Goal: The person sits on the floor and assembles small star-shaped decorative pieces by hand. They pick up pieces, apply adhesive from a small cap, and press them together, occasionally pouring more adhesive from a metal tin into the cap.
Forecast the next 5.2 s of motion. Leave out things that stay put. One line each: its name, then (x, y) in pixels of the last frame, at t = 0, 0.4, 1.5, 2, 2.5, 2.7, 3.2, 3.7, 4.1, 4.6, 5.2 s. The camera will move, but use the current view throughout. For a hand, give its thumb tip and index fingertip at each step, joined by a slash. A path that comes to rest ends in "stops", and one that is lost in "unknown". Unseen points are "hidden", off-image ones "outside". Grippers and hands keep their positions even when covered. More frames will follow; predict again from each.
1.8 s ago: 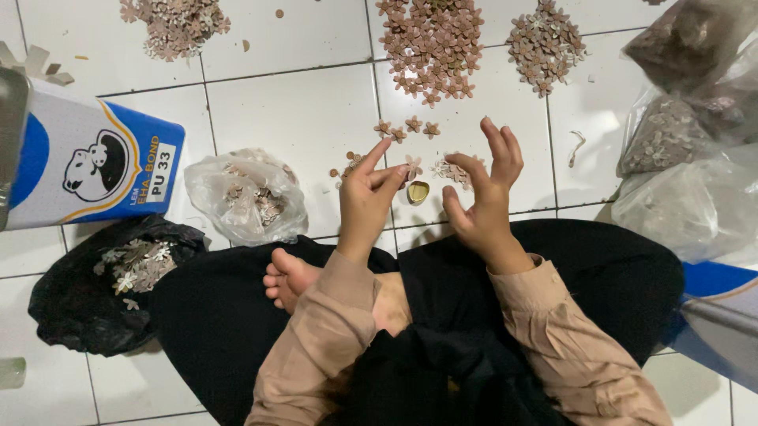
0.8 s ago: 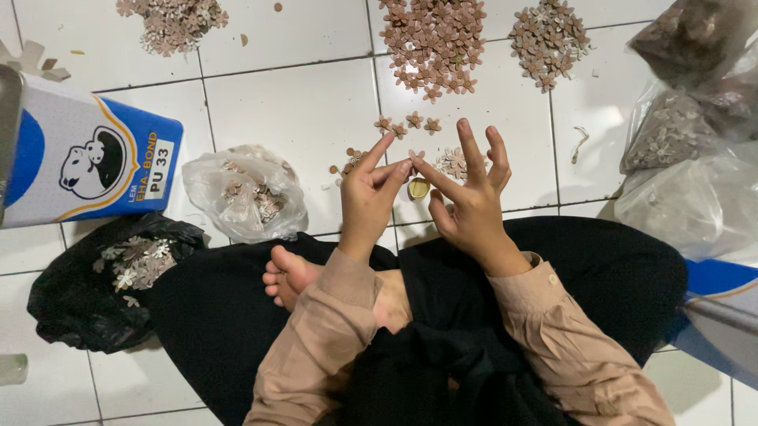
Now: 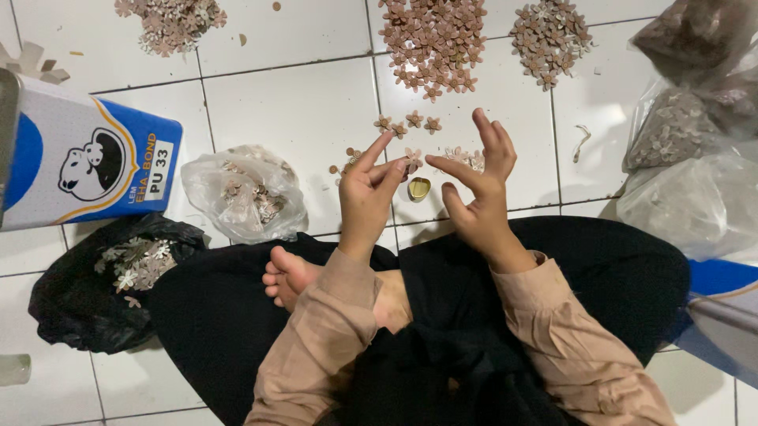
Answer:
pink flower-shaped piece: (412, 159) (417, 163) (365, 143) (373, 140) (377, 142) (378, 141) (381, 143) (379, 139) (381, 141) (379, 148) (380, 151)
tiny brown disc: hidden hidden hidden hidden hidden hidden hidden (397, 134) (382, 142) (384, 146) hidden
left hand: (402, 165)/(390, 132) (408, 167)/(395, 134) (354, 149)/(342, 125) (361, 147)/(350, 124) (366, 149)/(355, 125) (366, 149)/(354, 125) (367, 148)/(355, 123) (369, 149)/(355, 121) (373, 149)/(359, 120) (367, 147)/(361, 120) (378, 153)/(373, 146)
right hand: (450, 190)/(429, 162) (446, 192)/(423, 169) (387, 172)/(370, 151) (388, 171)/(386, 138) (389, 167)/(387, 133) (391, 166)/(389, 131) (385, 165)/(383, 130) (400, 142)/(416, 97) (388, 152)/(392, 108) (412, 135)/(420, 90) (414, 141)/(409, 107)

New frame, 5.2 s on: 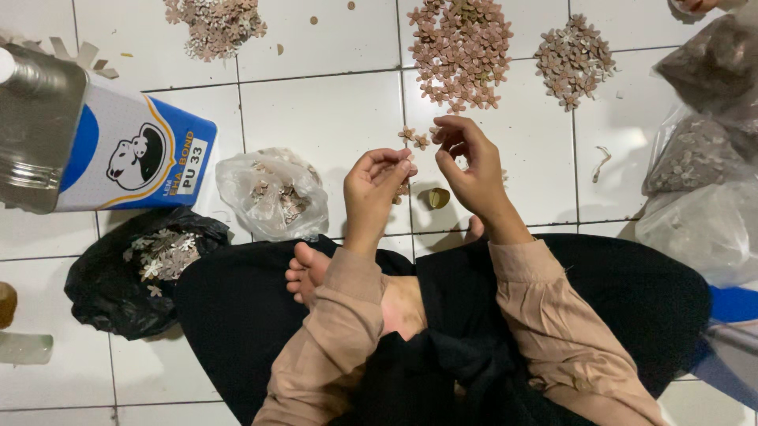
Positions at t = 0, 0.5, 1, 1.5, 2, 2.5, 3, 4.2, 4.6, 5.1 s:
pink flower-shaped piece: (406, 161) (414, 161) (413, 166) (414, 165) (417, 166) (413, 164) (424, 160) (432, 146) (437, 153) (437, 153)
left hand: (404, 163)/(399, 156) (411, 166)/(403, 153) (409, 169)/(395, 148) (403, 164)/(393, 139) (410, 167)/(392, 139) (408, 169)/(387, 139) (417, 170)/(376, 131) (398, 159)/(396, 154) stops
right hand: (439, 154)/(437, 122) (425, 158)/(429, 128) (421, 162)/(428, 132) (428, 154)/(432, 130) (425, 156)/(427, 131) (421, 159)/(425, 132) (430, 155)/(438, 127) (433, 145)/(442, 120) (454, 147)/(466, 127) (449, 176)/(443, 127)

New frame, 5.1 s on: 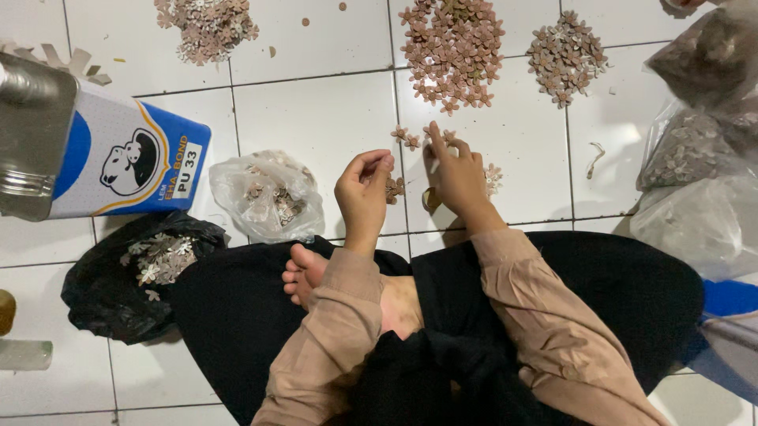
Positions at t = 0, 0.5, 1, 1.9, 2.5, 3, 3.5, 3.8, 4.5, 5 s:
small metal glue cap: (431, 198) (431, 198) (431, 198) (426, 189) (423, 183) (422, 182) (415, 183) stops
left hand: (388, 158)/(388, 153) (388, 165)/(390, 162) (374, 166)/(383, 170) (403, 181)/(401, 174) (393, 173)/(392, 169) (392, 174)/(390, 168) (396, 176)/(392, 171) (396, 175)/(395, 168) (399, 171)/(393, 150) (402, 172)/(396, 149)
right hand: (442, 174)/(435, 126) (441, 168)/(455, 117) (453, 179)/(446, 151) (431, 218)/(420, 177) (432, 201)/(425, 189) (445, 200)/(426, 185) (444, 195)/(423, 181) (442, 197)/(418, 184) (446, 191)/(427, 172) (436, 196)/(415, 167)

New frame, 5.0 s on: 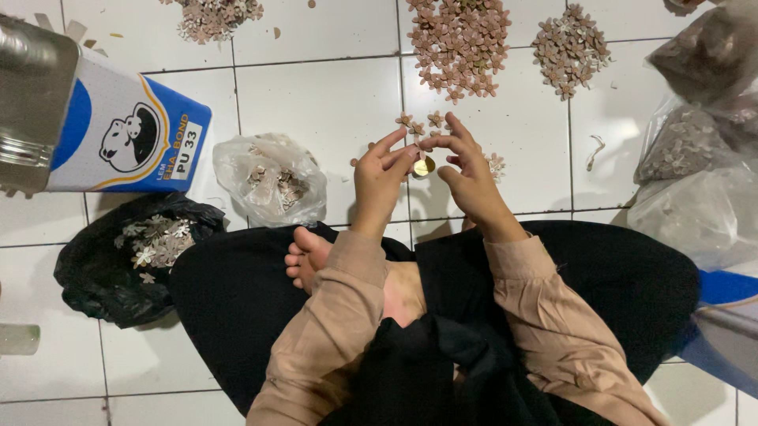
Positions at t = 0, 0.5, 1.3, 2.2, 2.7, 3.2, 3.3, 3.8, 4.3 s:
pink flower-shaped piece: (418, 148) (420, 146) (418, 149) (417, 149) (413, 148) (389, 130) (391, 130) stops
left hand: (412, 152)/(405, 130) (408, 152)/(406, 132) (411, 151)/(407, 131) (408, 153)/(405, 135) (404, 151)/(399, 133) (380, 136)/(372, 119) (382, 135)/(376, 118) (387, 137)/(378, 116) (390, 139)/(381, 118)
right hand: (445, 177)/(425, 147) (449, 171)/(432, 143) (458, 175)/(421, 149) (455, 175)/(418, 150) (473, 148)/(468, 124) (392, 152)/(391, 145) (395, 146)/(390, 136) (413, 131)/(447, 71) (406, 135)/(428, 78)

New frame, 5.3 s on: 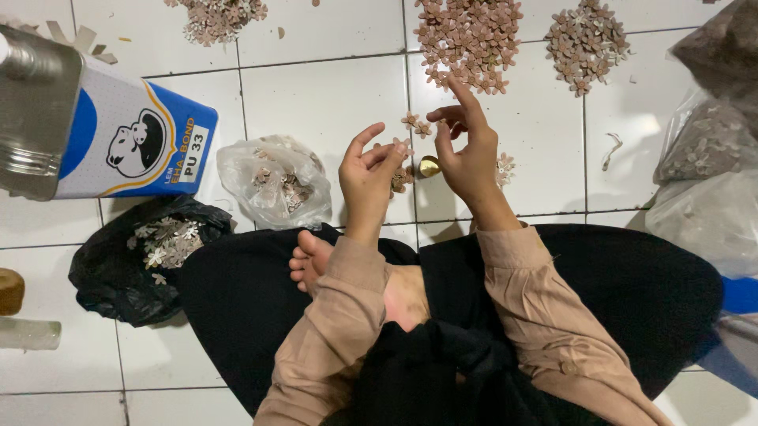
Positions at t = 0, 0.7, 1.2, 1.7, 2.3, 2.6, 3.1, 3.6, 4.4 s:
pink flower-shaped piece: (402, 148) (402, 147) (425, 130) (488, 127) stops
left hand: (401, 146)/(385, 125) (396, 145)/(384, 124) (396, 145)/(376, 120) (387, 143)/(388, 132) (408, 161)/(407, 159) (413, 169)/(410, 164) (415, 173)/(412, 168) (419, 172)/(416, 168) (430, 164)/(436, 155)
right hand: (442, 124)/(453, 77) (432, 129)/(436, 92) (435, 130)/(448, 91) (498, 117)/(523, 91) (480, 164)/(480, 130) (500, 160)/(512, 126) (497, 171)/(520, 137) (505, 178)/(527, 134) (480, 183)/(456, 166)

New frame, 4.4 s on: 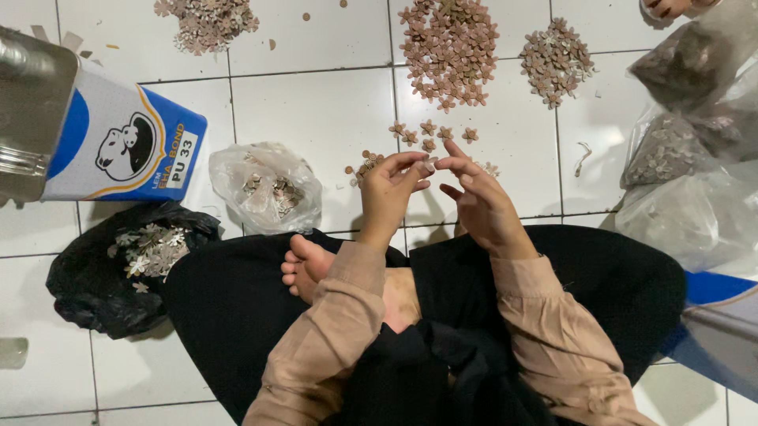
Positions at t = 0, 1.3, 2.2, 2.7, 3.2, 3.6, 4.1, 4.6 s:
left hand: (419, 164)/(425, 156) (417, 165)/(415, 144) stops
right hand: (467, 179)/(444, 165) (465, 168)/(433, 161) (435, 190)/(426, 164) (444, 183)/(445, 163) (437, 189)/(426, 161) (436, 187)/(423, 161) (443, 185)/(437, 166) (437, 188)/(427, 162)

